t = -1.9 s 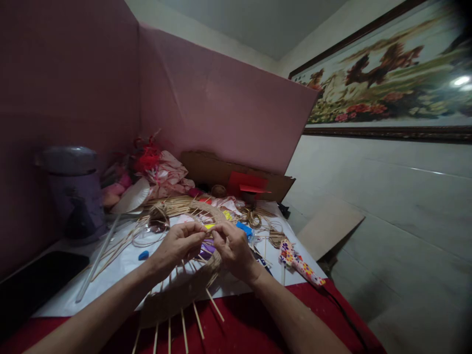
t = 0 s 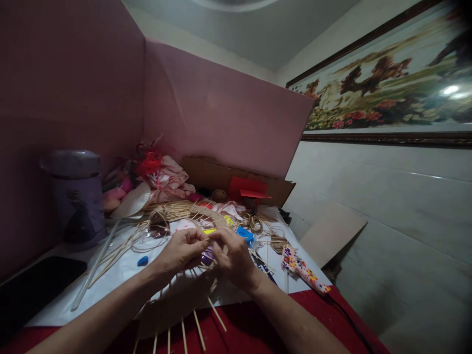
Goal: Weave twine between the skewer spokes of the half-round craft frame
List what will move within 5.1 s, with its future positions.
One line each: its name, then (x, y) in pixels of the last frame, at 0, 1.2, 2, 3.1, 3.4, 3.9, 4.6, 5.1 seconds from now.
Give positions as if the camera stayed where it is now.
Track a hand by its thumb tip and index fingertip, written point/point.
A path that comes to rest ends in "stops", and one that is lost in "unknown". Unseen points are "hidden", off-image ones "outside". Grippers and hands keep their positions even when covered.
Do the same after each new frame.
thin strand of twine: (209, 238) (216, 243) (213, 234) (217, 235) (216, 235) (217, 229) (213, 231) (214, 236)
left hand: (213, 238)/(205, 245) (219, 246)/(208, 253) (215, 235)/(209, 246) (217, 240)/(216, 250) (217, 240)/(216, 249) (211, 239)/(206, 251) (211, 236)/(210, 249) (214, 241)/(214, 253)
right hand: (215, 243)/(208, 242) (222, 232)/(222, 235) (218, 228)/(218, 232) (226, 235)/(222, 235) (224, 234)/(221, 234) (234, 221)/(231, 222) (219, 229)/(218, 226) (217, 231)/(217, 232)

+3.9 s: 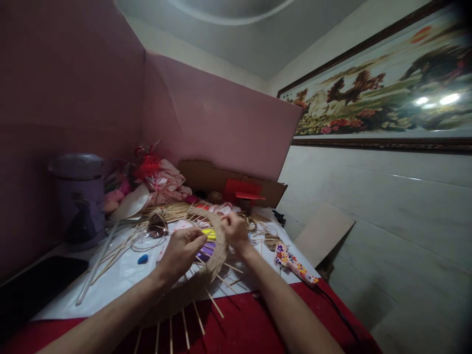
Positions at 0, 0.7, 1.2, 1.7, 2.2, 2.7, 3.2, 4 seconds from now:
thin strand of twine: (215, 227) (210, 228) (212, 232) (208, 228) (209, 232) (208, 235) (208, 236) (225, 226)
left hand: (209, 235)/(205, 246) (209, 232)/(208, 245) (212, 237)/(212, 248) (203, 231)/(208, 226) (209, 234)/(208, 245) (205, 241)/(211, 244) (207, 239)/(211, 247) (210, 234)/(207, 243)
right hand: (230, 220)/(227, 221) (217, 226)/(215, 223) (215, 228)/(215, 229) (214, 229)/(217, 232) (212, 232)/(212, 231) (212, 239)/(207, 240) (212, 239)/(207, 240) (238, 217)/(238, 221)

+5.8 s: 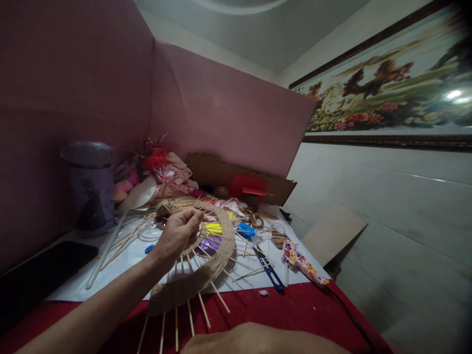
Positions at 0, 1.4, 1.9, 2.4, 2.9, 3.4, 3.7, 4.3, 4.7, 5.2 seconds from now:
thin strand of twine: (204, 214) (205, 218) (207, 220) (209, 225) (213, 227) (216, 226) (216, 223) (215, 226) (216, 231) (214, 227)
left hand: (208, 212)/(205, 222) (211, 217)/(207, 222) (210, 220)/(209, 221) (214, 224)/(209, 225) (215, 229)/(215, 229) (214, 230)/(211, 235) (213, 222)/(212, 229) (213, 224)/(214, 228) (214, 234)/(217, 239) (217, 226)/(215, 233)

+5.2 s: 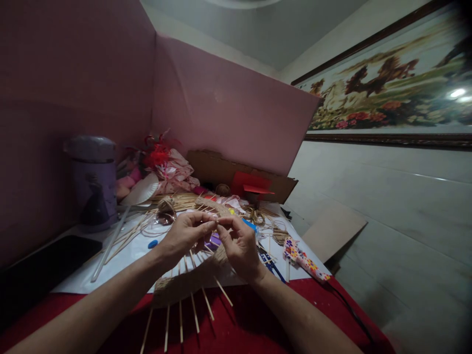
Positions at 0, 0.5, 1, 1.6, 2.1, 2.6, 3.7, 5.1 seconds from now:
left hand: (220, 220)/(218, 228) (218, 222)/(215, 219) (214, 226)/(219, 228) (219, 224)/(212, 231) (220, 224)/(217, 230) (219, 221)/(219, 226) (217, 225)/(217, 228) (218, 223)/(215, 226)

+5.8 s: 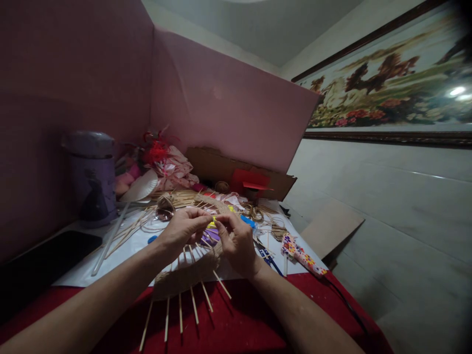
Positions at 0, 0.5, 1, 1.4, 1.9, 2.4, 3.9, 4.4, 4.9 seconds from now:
left hand: (216, 216)/(210, 223) (218, 220)/(215, 225) (218, 222)/(219, 222) (216, 220)/(214, 225) (216, 222)/(217, 225) (218, 221)/(216, 227) (219, 222)/(221, 228) (219, 216)/(207, 233) (214, 220)/(210, 227)
right hand: (219, 223)/(215, 222) (220, 223)/(216, 225) (220, 224)/(215, 225) (220, 223)/(215, 224) (219, 224)/(213, 222) (220, 224)/(216, 225) (220, 226)/(211, 221) (219, 226)/(211, 222) (228, 220)/(225, 222)

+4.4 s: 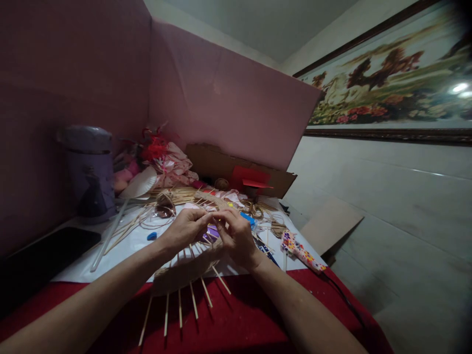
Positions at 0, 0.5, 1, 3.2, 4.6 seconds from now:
twine-woven craft frame with skewer spokes: (192, 251) (192, 251) (192, 251) (192, 243) (129, 226)
thin strand of twine: (212, 216) (215, 220) (217, 200) (273, 194) (281, 170)
left hand: (219, 213)/(206, 230) (213, 217)/(210, 224) (221, 205)/(220, 205) (229, 236)/(228, 234) (154, 194)/(170, 187)
right hand: (218, 222)/(210, 218) (228, 217)/(224, 218) (205, 228)/(203, 205) (277, 191)/(270, 195) (286, 163)/(283, 166)

